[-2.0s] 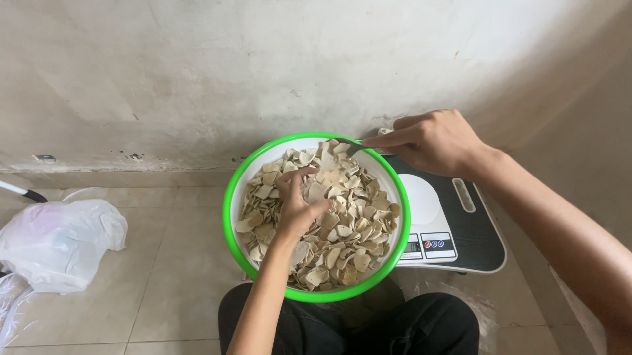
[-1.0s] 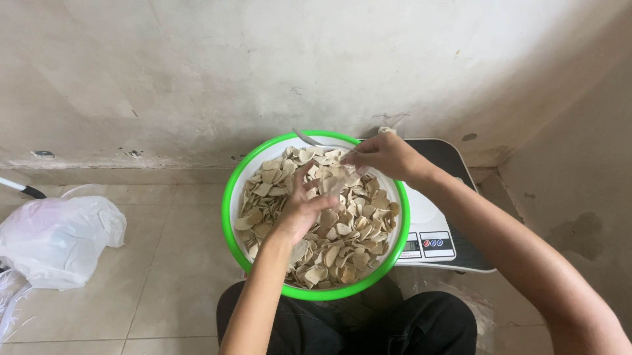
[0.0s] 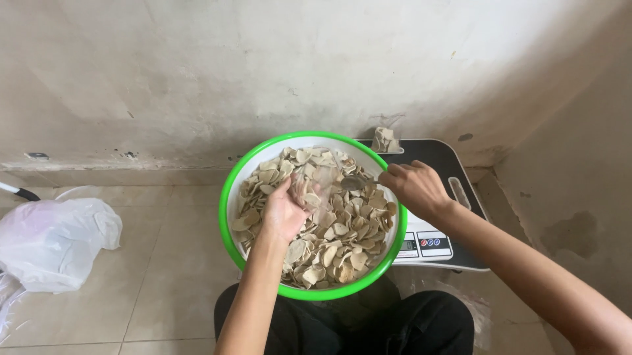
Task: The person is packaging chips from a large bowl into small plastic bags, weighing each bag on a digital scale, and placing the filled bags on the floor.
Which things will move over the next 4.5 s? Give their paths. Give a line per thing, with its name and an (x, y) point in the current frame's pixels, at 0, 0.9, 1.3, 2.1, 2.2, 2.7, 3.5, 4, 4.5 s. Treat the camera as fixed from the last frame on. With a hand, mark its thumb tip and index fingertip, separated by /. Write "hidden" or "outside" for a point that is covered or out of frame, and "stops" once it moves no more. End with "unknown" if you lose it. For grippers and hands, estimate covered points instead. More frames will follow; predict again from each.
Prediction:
metal spoon: (367, 182) (365, 202) (370, 157) (358, 199) (359, 200) (364, 203) (353, 146) (335, 178) (365, 164)
small clear bag of chips: (316, 184) (315, 188) (316, 186) (315, 186) (315, 187) (314, 187) (317, 190) (320, 200) (306, 188)
left hand: (289, 173)/(297, 172) (294, 175)/(300, 174) (296, 175)/(303, 171) (298, 174)/(307, 171) (297, 174)/(306, 171) (297, 175)/(302, 172) (300, 176)/(306, 173) (312, 177)/(320, 180) (282, 171)/(299, 174)
right hand: (388, 180)/(385, 183) (390, 199)/(385, 196) (404, 154)/(399, 152) (367, 191)/(374, 196) (358, 203)/(364, 205) (375, 203)/(369, 204) (368, 137)/(375, 139) (347, 165)/(353, 167) (382, 157)/(383, 162)

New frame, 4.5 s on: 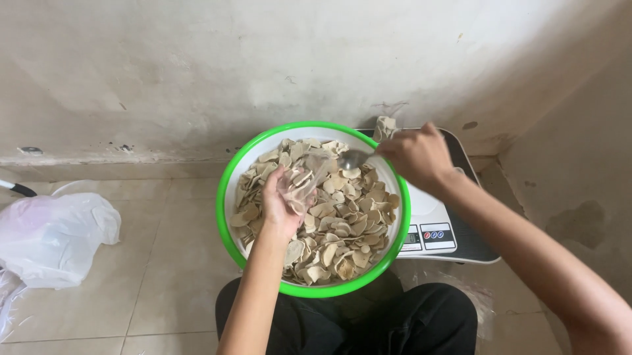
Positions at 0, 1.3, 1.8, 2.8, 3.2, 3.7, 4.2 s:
metal spoon: (366, 156) (354, 154) (380, 125) (371, 209) stops
small clear bag of chips: (305, 181) (308, 184) (297, 182) (315, 179) (332, 179) (323, 172) (323, 162)
left hand: (279, 164)/(298, 168) (286, 171)/(295, 170) (281, 169)/(292, 172) (299, 163)/(297, 167) (320, 199)/(313, 176) (327, 182)/(318, 164) (320, 175)/(311, 159)
right hand: (383, 148)/(385, 153) (374, 142)/(370, 138) (403, 122)/(400, 126) (301, 198)/(316, 165) (330, 199)/(343, 156) (326, 190)/(333, 161) (332, 180)/(333, 161)

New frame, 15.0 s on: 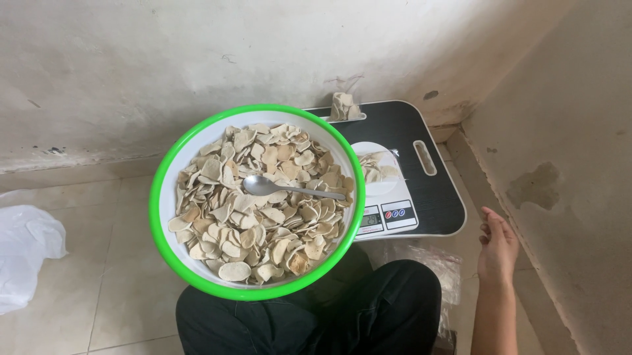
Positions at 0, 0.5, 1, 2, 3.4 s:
small clear bag of chips: (375, 168) (375, 168) (381, 160) (299, 173) (385, 103)
right hand: (492, 216)/(483, 212) (429, 176)/(426, 174) (405, 143)/(405, 142) (316, 152)/(300, 121) (401, 106)/(399, 97)

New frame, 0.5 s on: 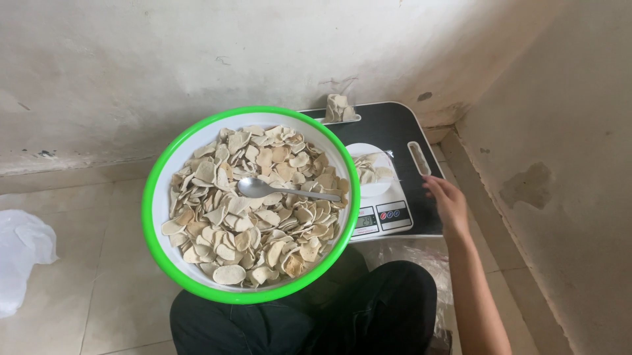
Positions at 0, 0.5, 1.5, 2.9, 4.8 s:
small clear bag of chips: (371, 170) (381, 161) (298, 175) (385, 101) (375, 101)
right hand: (429, 178)/(427, 175) (406, 144)/(405, 143) (317, 153)/(301, 122) (401, 108)/(399, 98) (374, 122)/(399, 105)

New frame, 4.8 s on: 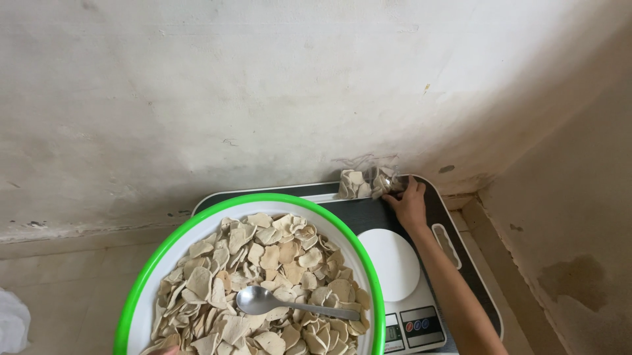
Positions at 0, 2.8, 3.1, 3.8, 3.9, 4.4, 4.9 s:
small clear bag of chips: (386, 180) (363, 214) stops

